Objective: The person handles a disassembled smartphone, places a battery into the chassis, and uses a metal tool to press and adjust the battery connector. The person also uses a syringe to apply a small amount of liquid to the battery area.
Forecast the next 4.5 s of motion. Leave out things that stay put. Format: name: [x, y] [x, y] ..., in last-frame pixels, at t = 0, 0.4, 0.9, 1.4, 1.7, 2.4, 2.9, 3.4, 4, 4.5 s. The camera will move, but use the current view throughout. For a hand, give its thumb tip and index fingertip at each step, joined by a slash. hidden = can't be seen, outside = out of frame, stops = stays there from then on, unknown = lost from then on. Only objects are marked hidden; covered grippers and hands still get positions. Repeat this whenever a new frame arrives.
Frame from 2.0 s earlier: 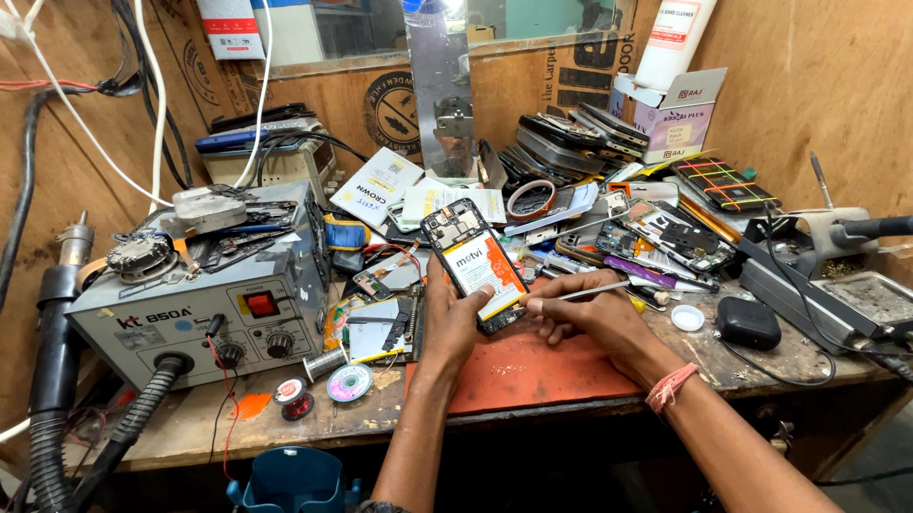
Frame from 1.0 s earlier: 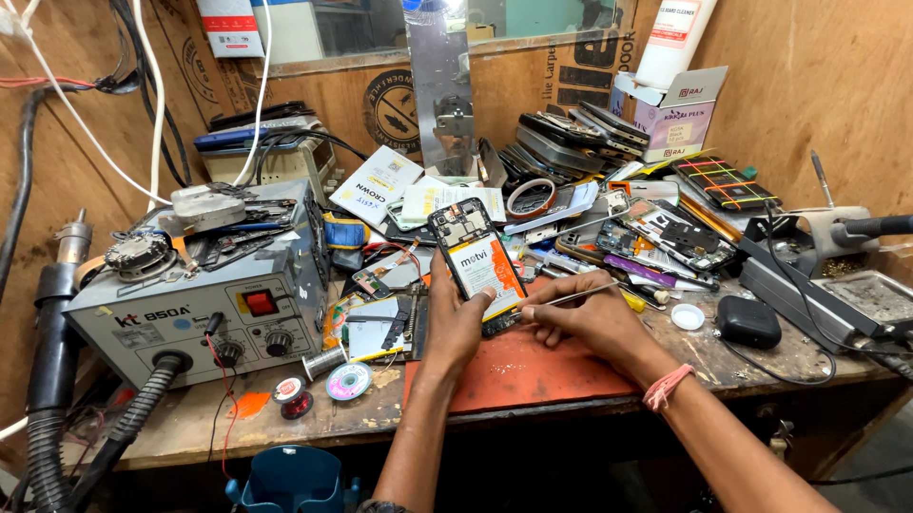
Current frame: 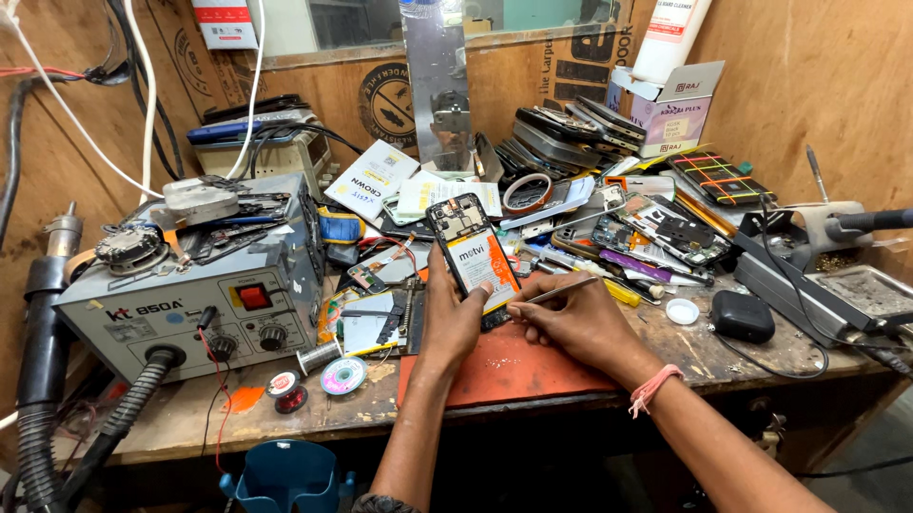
opened smartphone with white and orange battery: [475, 262] [475, 265] [468, 263] [441, 262] [446, 260] [446, 258] [444, 259] [447, 258] stops
thin metal tweezers: [553, 294] [556, 292] [587, 266] [552, 284] [547, 296] [561, 269] [556, 275] [526, 295] stops
left hand: [487, 286]/[447, 231] [488, 285]/[448, 230] [482, 280]/[441, 236] [462, 269]/[413, 249] [464, 268]/[415, 247] [481, 278]/[415, 239] [475, 277]/[403, 244] [479, 277]/[408, 242] stops
right hand: [512, 310]/[511, 309] [517, 303]/[515, 304] [568, 258]/[551, 263] [535, 287]/[519, 277] [525, 297]/[509, 287] [542, 270]/[534, 276] [551, 267]/[535, 264] [521, 296]/[524, 289] stops

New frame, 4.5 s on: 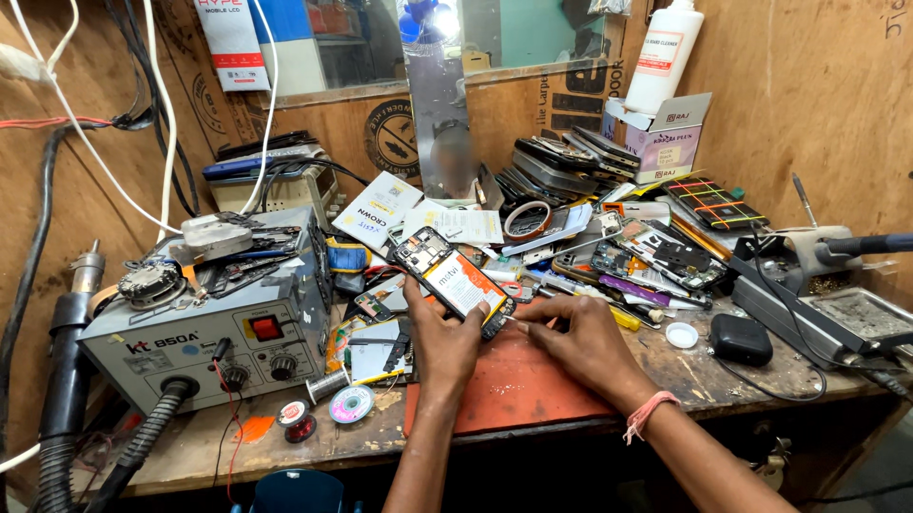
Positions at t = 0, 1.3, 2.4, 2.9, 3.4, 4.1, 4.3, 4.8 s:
opened smartphone with white and orange battery: [455, 282] [453, 283] [457, 280] [459, 281] [459, 281] [475, 288] [472, 292] [448, 292]
thin metal tweezers: [532, 326] [529, 330] [531, 332] [531, 332] [549, 307] [554, 322] [549, 330] [551, 335]
left hand: [482, 304]/[411, 266] [481, 306]/[407, 272] [482, 306]/[409, 268] [485, 308]/[416, 266] [480, 308]/[413, 266] [495, 308]/[446, 257] [486, 307]/[415, 272] [448, 286]/[390, 277]
right hand: [523, 329]/[521, 314] [518, 332]/[517, 314] [521, 336]/[518, 325] [522, 338]/[516, 325] [539, 306]/[540, 299] [540, 320]/[532, 303] [539, 325]/[535, 310] [582, 287]/[572, 279]

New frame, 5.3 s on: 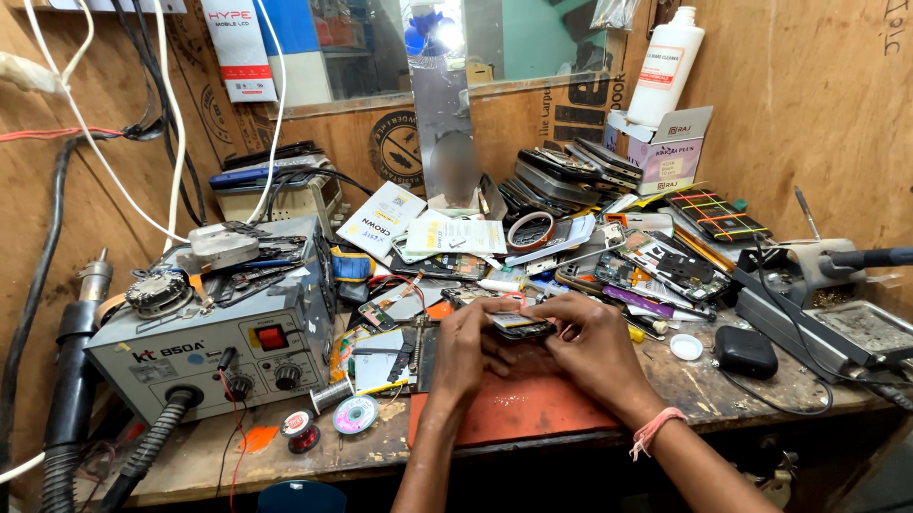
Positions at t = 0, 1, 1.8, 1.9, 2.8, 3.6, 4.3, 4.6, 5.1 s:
opened smartphone with white and orange battery: [502, 316] [488, 315] [497, 322] [497, 323] [501, 312] [497, 307] [486, 302] stops
syringe: hidden hidden hidden hidden hidden [573, 244] [567, 273] [559, 279] [557, 286]
left hand: [481, 309]/[515, 304] [490, 315]/[502, 298] [498, 327]/[504, 300] [500, 330]/[506, 300] [509, 335]/[487, 267] [500, 332]/[441, 271] [492, 326]/[429, 271] stops
right hand: [555, 336]/[528, 306] [563, 320]/[562, 307] [552, 313]/[572, 291] [546, 314]/[574, 293] [565, 303]/[573, 291] [571, 266]/[612, 221] [562, 288]/[599, 224] [551, 292]/[589, 236] [549, 284]/[585, 239]

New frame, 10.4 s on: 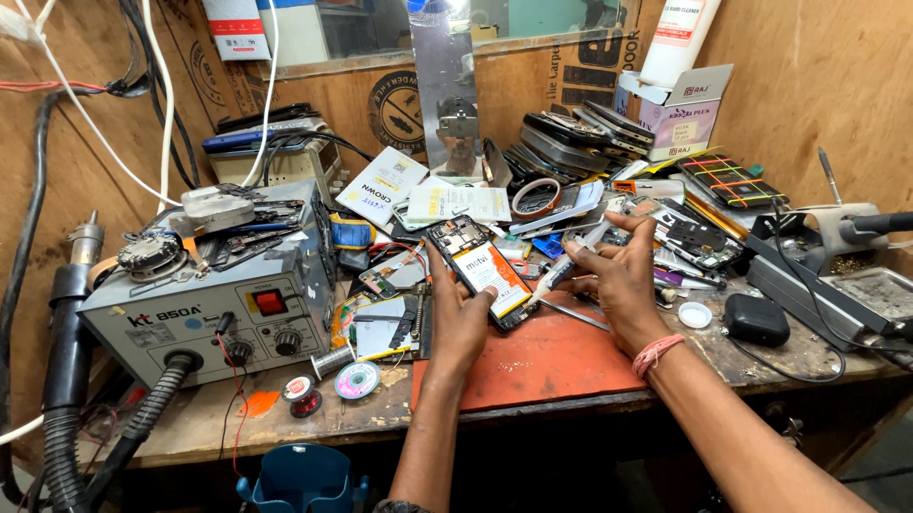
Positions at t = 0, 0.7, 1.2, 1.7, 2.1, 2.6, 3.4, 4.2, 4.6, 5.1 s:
opened smartphone with white and orange battery: [484, 272] [480, 274] [475, 271] [470, 271] [469, 272] [468, 271] stops
thin metal tweezers: [575, 315] [575, 315] [575, 315] [569, 298] [564, 285] [558, 267] [546, 297] stops
syringe: [569, 258] [603, 248] [595, 252] hidden hidden hidden hidden hidden hidden hidden
left hand: [491, 290]/[422, 241] [486, 289]/[415, 255] [484, 287]/[413, 253] [480, 284]/[407, 256] [480, 284]/[406, 254] [480, 283]/[404, 258] [481, 283]/[400, 253] stops
right hand: [571, 245]/[608, 219] [600, 237]/[612, 238] [594, 261]/[595, 243] [543, 306]/[555, 306] [552, 263]/[560, 259] [546, 261]/[546, 243] [534, 299]/[528, 293] [531, 301]/[524, 294] [527, 302]/[523, 296] [524, 306]/[525, 299]

